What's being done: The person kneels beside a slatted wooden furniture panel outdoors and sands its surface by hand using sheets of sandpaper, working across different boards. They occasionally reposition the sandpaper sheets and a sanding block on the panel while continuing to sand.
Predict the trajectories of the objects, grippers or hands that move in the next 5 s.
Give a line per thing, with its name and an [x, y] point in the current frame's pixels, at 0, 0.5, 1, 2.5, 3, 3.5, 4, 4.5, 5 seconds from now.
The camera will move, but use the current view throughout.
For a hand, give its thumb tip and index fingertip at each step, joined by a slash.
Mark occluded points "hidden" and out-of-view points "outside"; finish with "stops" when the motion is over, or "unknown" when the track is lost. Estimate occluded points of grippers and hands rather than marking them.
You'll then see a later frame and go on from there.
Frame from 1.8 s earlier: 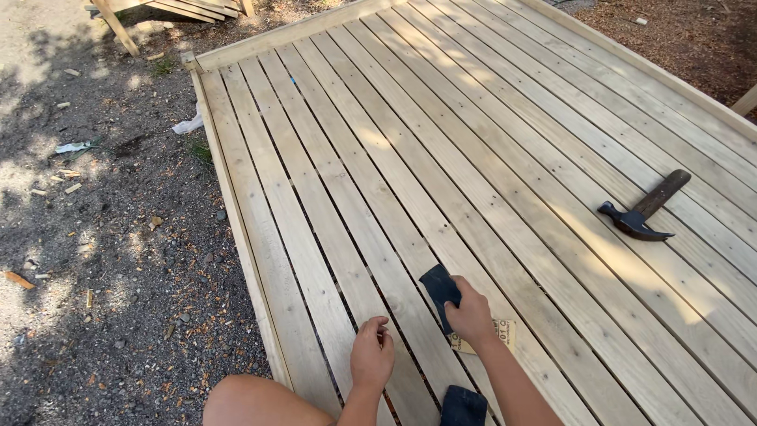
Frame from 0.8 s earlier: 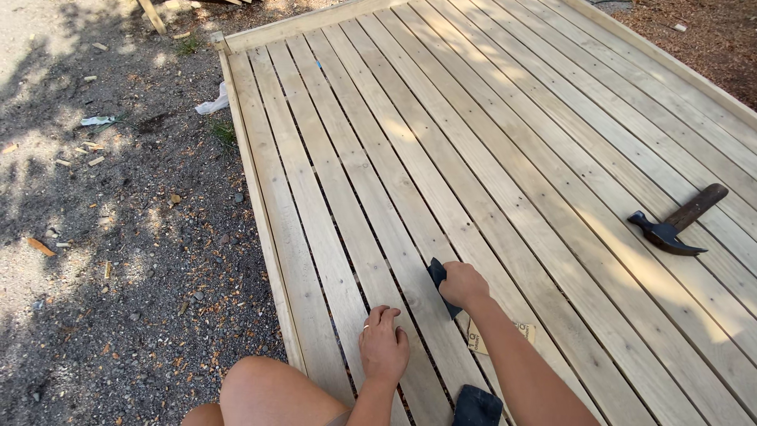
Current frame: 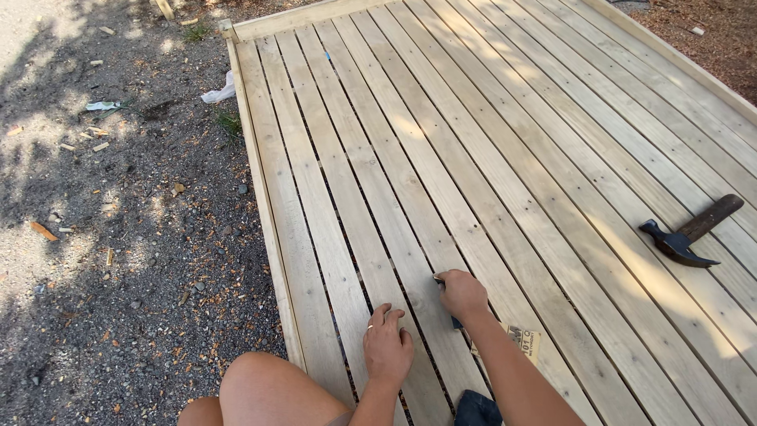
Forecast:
folded sandpaper sheet, black with tan backing: [448, 298] [438, 281] [476, 325] [474, 380] [384, 234] [438, 318] [364, 158] [441, 325] [371, 181]
left hand: [401, 333]/[399, 313] [393, 337]/[375, 302] [394, 333]/[372, 300] [381, 321]/[355, 293] [363, 311]/[346, 286] [356, 261]/[343, 238] stops
right hand: [442, 287]/[437, 280] [443, 282]/[431, 275] [465, 310]/[468, 303] [463, 412]/[456, 373] [380, 261]/[376, 241] [437, 353]/[431, 323] [353, 173]/[356, 153] [420, 319]/[419, 302] [360, 199]/[364, 179]

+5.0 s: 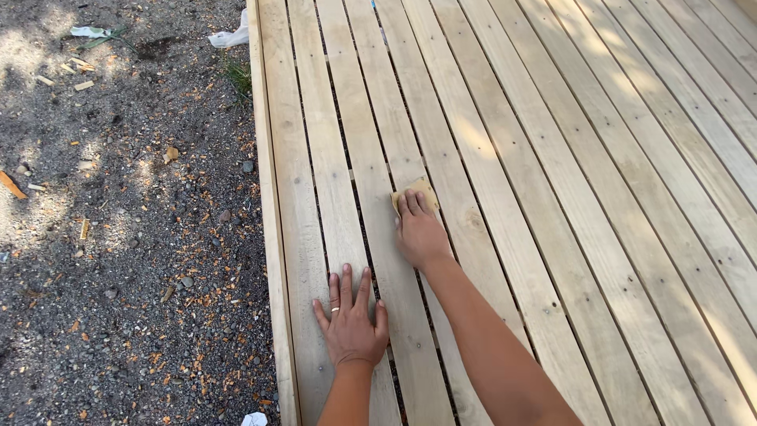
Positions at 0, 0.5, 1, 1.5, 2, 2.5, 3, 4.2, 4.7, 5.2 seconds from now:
folded sandpaper sheet, black with tan backing: [414, 199] outside [458, 217] [489, 316] [443, 170] outside [443, 164] [472, 241] [518, 419] outside
left hand: [379, 303]/[366, 267] [411, 327]/[394, 290] [423, 343]/[404, 303] [421, 340]/[402, 299] [421, 342]/[402, 304] [419, 341]/[402, 301] [423, 346]/[404, 304] [425, 339]/[407, 298] [449, 381]/[425, 334] [439, 392]/[419, 350]
right hand: [397, 220]/[404, 193] outside/[545, 416] [442, 237]/[448, 208] [480, 353]/[475, 311] [432, 192]/[433, 167] outside [431, 188]/[432, 163] [466, 274]/[462, 242] outside/[507, 408] outside

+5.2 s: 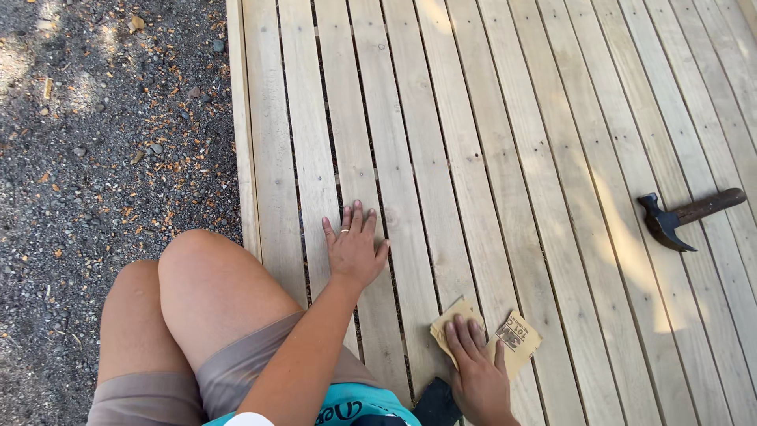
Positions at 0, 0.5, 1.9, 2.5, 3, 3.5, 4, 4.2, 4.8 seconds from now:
folded sandpaper sheet, black with tan backing: [457, 328] [431, 173] [437, 232] [491, 309] [476, 310] [477, 298] [501, 330] [459, 341] [438, 222]
left hand: [381, 244]/[368, 212] [374, 241]/[370, 204] [388, 238]/[382, 202] [394, 239]/[392, 204] [391, 229]/[385, 195] [390, 225]/[382, 191] [393, 227]/[386, 194] [389, 224]/[380, 192] [381, 227]/[369, 196]
right hand: [451, 353]/[445, 311] [421, 200]/[423, 173] [433, 266]/[431, 241] [516, 312]/[500, 317] [466, 318]/[476, 322] [467, 313]/[480, 321] [495, 332]/[495, 314] [470, 344]/[467, 312] [442, 244]/[437, 205]

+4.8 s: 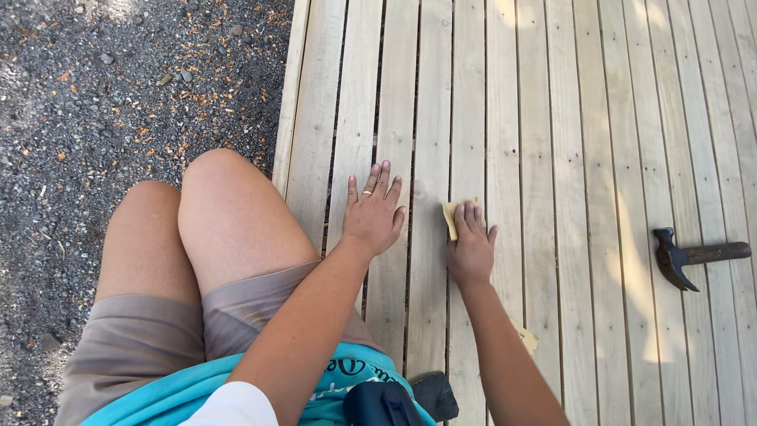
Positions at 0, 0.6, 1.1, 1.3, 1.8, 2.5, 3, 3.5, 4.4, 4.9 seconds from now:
folded sandpaper sheet, black with tan backing: [459, 218] [412, 181] [414, 233] [415, 156] [431, 242] [412, 233] [412, 240] [411, 256] [413, 229] [413, 244]
left hand: [402, 210]/[396, 177] [381, 177]/[362, 153] [389, 182]/[371, 160] [379, 173]/[360, 152] [393, 173]/[374, 153] stops
right hand: [458, 241]/[462, 201] [410, 209]/[412, 172] [418, 258]/[415, 216] [408, 181]/[411, 148] [435, 248]/[429, 253] [415, 256]/[412, 234] [417, 265]/[414, 241] [415, 275]/[414, 248] [417, 253]/[414, 230] [416, 258]/[413, 233]

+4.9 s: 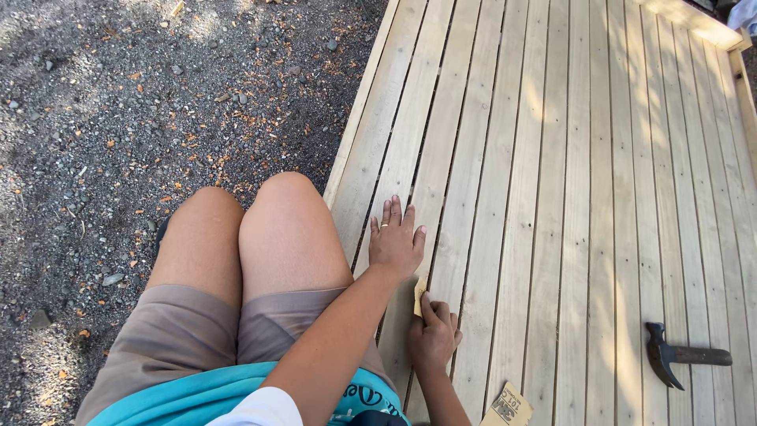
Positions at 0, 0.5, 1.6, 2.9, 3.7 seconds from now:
folded sandpaper sheet, black with tan backing: [421, 297] [422, 278] [422, 293] [422, 289] [418, 298]

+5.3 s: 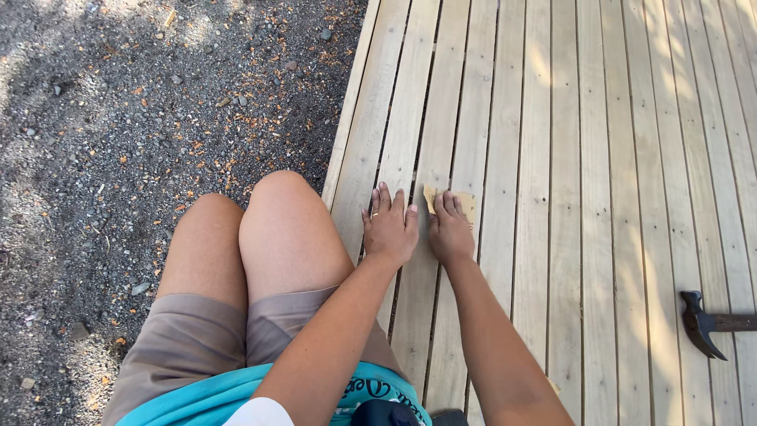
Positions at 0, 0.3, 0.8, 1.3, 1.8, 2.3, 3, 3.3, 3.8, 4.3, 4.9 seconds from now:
folded sandpaper sheet, black with tan backing: [450, 204] [443, 351] [478, 167] [476, 378] [508, 122] [469, 412] [503, 135] [503, 117] [502, 91] [477, 343] [494, 109]
left hand: [415, 205]/[400, 186] [418, 219]/[404, 199] [413, 243]/[406, 215] [437, 227]/[437, 197] [434, 232]/[432, 197] stops
right hand: [426, 218]/[432, 191] [437, 374]/[434, 338] [462, 174]/[467, 155] [473, 368]/[473, 337] [489, 123]/[496, 103] [453, 400]/[457, 397] [488, 146]/[493, 124] [469, 334]/[473, 318] [488, 92]/[492, 78] [468, 341]/[473, 323] [483, 115]/[486, 98]

